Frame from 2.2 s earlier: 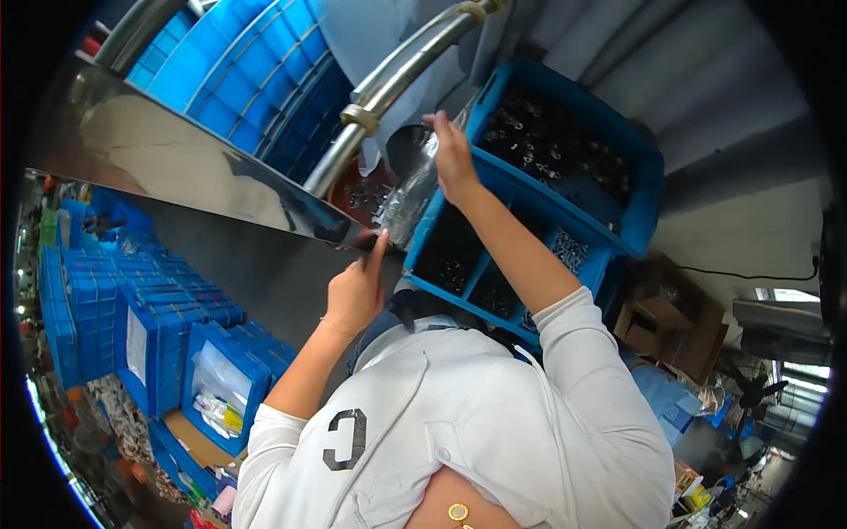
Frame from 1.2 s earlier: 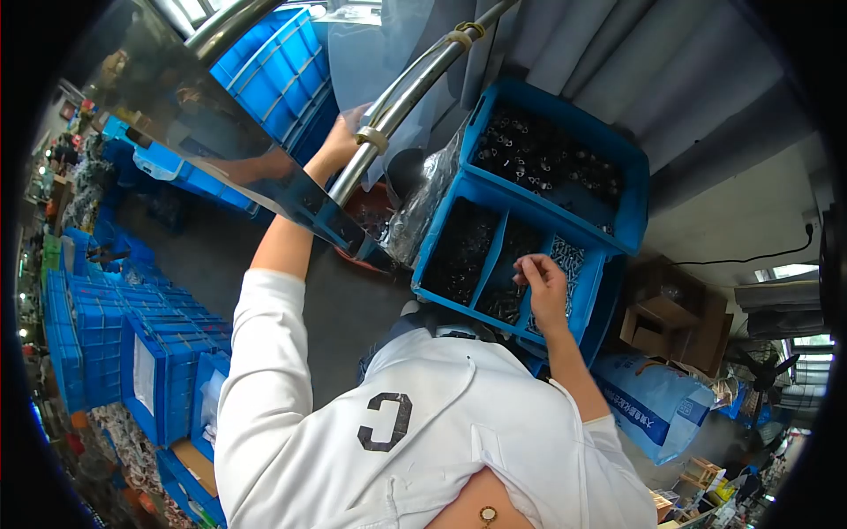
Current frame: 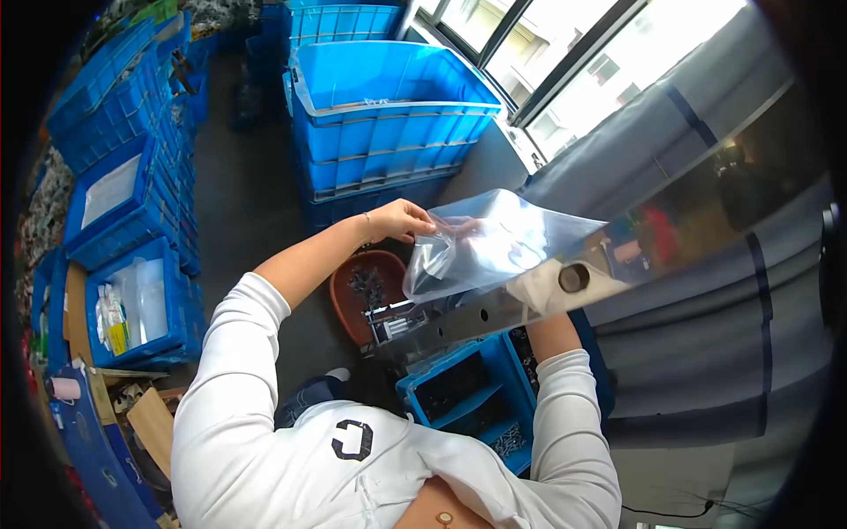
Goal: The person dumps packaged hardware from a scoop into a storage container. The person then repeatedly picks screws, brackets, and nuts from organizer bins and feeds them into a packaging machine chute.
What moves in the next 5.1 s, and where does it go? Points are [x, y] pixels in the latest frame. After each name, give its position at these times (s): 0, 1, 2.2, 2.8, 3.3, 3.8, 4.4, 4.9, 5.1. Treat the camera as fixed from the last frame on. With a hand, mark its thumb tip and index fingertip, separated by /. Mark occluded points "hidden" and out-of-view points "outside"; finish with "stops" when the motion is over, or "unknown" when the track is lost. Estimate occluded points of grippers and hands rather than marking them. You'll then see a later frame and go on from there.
clear plastic bag: [490, 242] [470, 192] [535, 234] [517, 216] [516, 211] [498, 208] [493, 215] [507, 283] [507, 283]
left hand: [432, 228]/[434, 230] [420, 121]/[431, 127] [469, 259]/[479, 241] [455, 272]/[469, 251] [472, 239]/[483, 209] [469, 166]/[468, 178] [424, 238]/[418, 235] [342, 360]/[341, 344] [420, 444]/[411, 437]
right hand: [477, 230]/[472, 218] [509, 219]/[502, 209] [537, 280]/[538, 271] [488, 247]/[482, 238] [514, 200]/[510, 201] [503, 205]/[502, 204] [498, 244]/[500, 240] [530, 443]/[535, 437] [477, 470]/[486, 453]

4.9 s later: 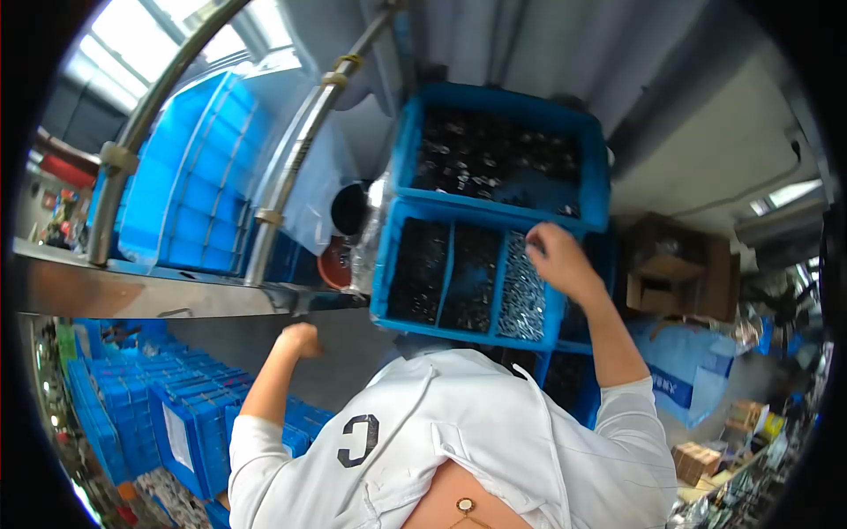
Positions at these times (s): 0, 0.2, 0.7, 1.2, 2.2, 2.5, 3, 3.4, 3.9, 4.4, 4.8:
handful of silver screws and black brackets: hidden hidden hidden [518, 293] [520, 289] [570, 212] [539, 176] [505, 181] [544, 247] [532, 287] [466, 225]
handful of small black fasteners: hidden hidden hidden [412, 275] [472, 264] [471, 268] [435, 270] [465, 289] [456, 270] [530, 288] [466, 225]
left hand: [330, 350]/[321, 340] [414, 361]/[404, 362] [413, 288]/[416, 285] [412, 278]/[413, 262] [460, 283]/[460, 278] [463, 284]/[461, 278] [440, 281]/[437, 280] [468, 303]/[467, 298] [460, 285]/[457, 275] [527, 295]/[536, 285] [373, 335]/[369, 309]
right hand: [527, 251]/[527, 239] [522, 314]/[513, 293] [527, 298]/[520, 295] [523, 300]/[516, 294] [525, 294]/[523, 295] [565, 191]/[560, 209] [526, 172]/[530, 181] [497, 186]/[505, 176] [542, 225]/[534, 238] [540, 269]/[529, 268] [464, 204]/[450, 211]

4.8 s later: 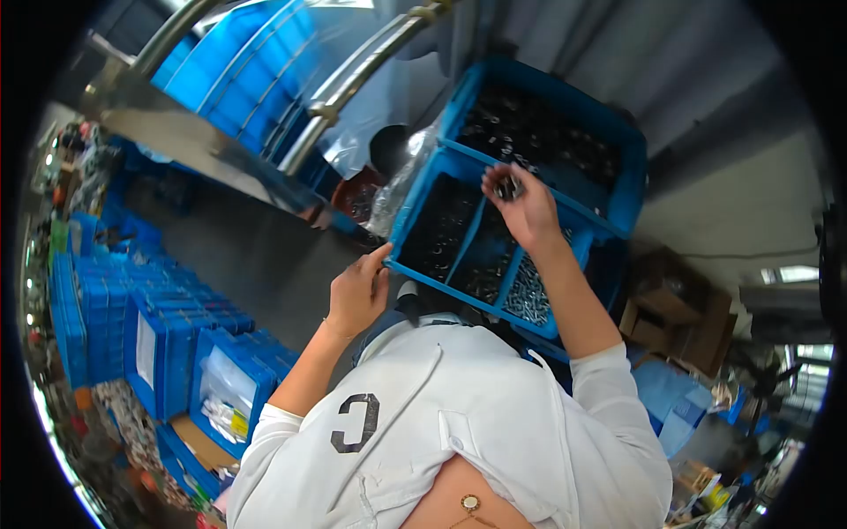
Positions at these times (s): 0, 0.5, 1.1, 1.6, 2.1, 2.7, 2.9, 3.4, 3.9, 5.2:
handful of silver screws and black brackets: hidden hidden hidden hidden [540, 269] [610, 235] [605, 192] [600, 187] [573, 271] hidden
handful of small black fasteners: hidden hidden hidden hidden hidden [423, 243] [442, 246] [496, 262] [497, 266] hidden
left hand: [385, 274]/[389, 245] [357, 271]/[360, 239] [350, 166]/[345, 159] [392, 280]/[396, 279] [433, 245]/[433, 241] [434, 236]/[432, 246] [447, 240]/[449, 250] [484, 278]/[487, 269] [486, 281]/[486, 272] [359, 264]/[370, 223]
right hand: [512, 167]/[497, 169] [409, 197]/[413, 167] [461, 150]/[459, 145] [528, 289]/[527, 270] [545, 282]/[539, 272] [613, 215]/[610, 227] [600, 200]/[605, 197] [594, 187]/[597, 194] [582, 261]/[563, 253] [403, 107]/[405, 92]

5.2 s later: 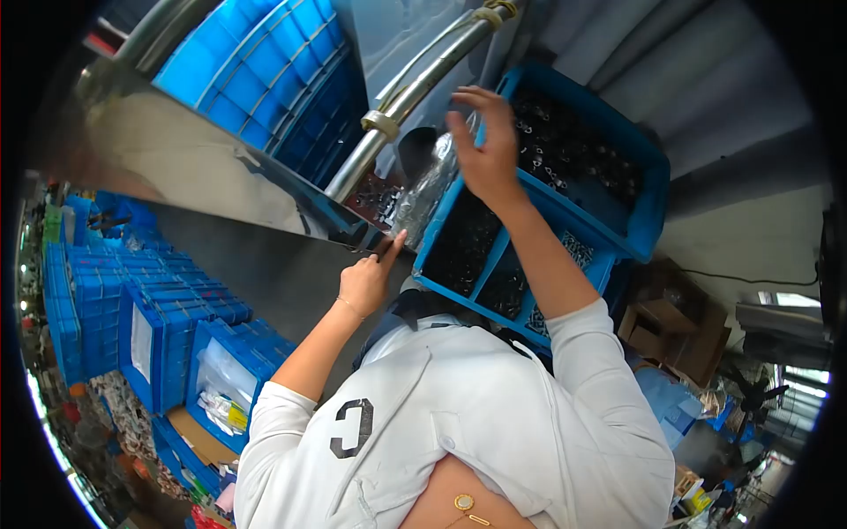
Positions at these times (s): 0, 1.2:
left hand: [382, 274]/[398, 233] [482, 254]/[480, 249]
right hand: [458, 120]/[462, 103] [586, 298]/[580, 294]

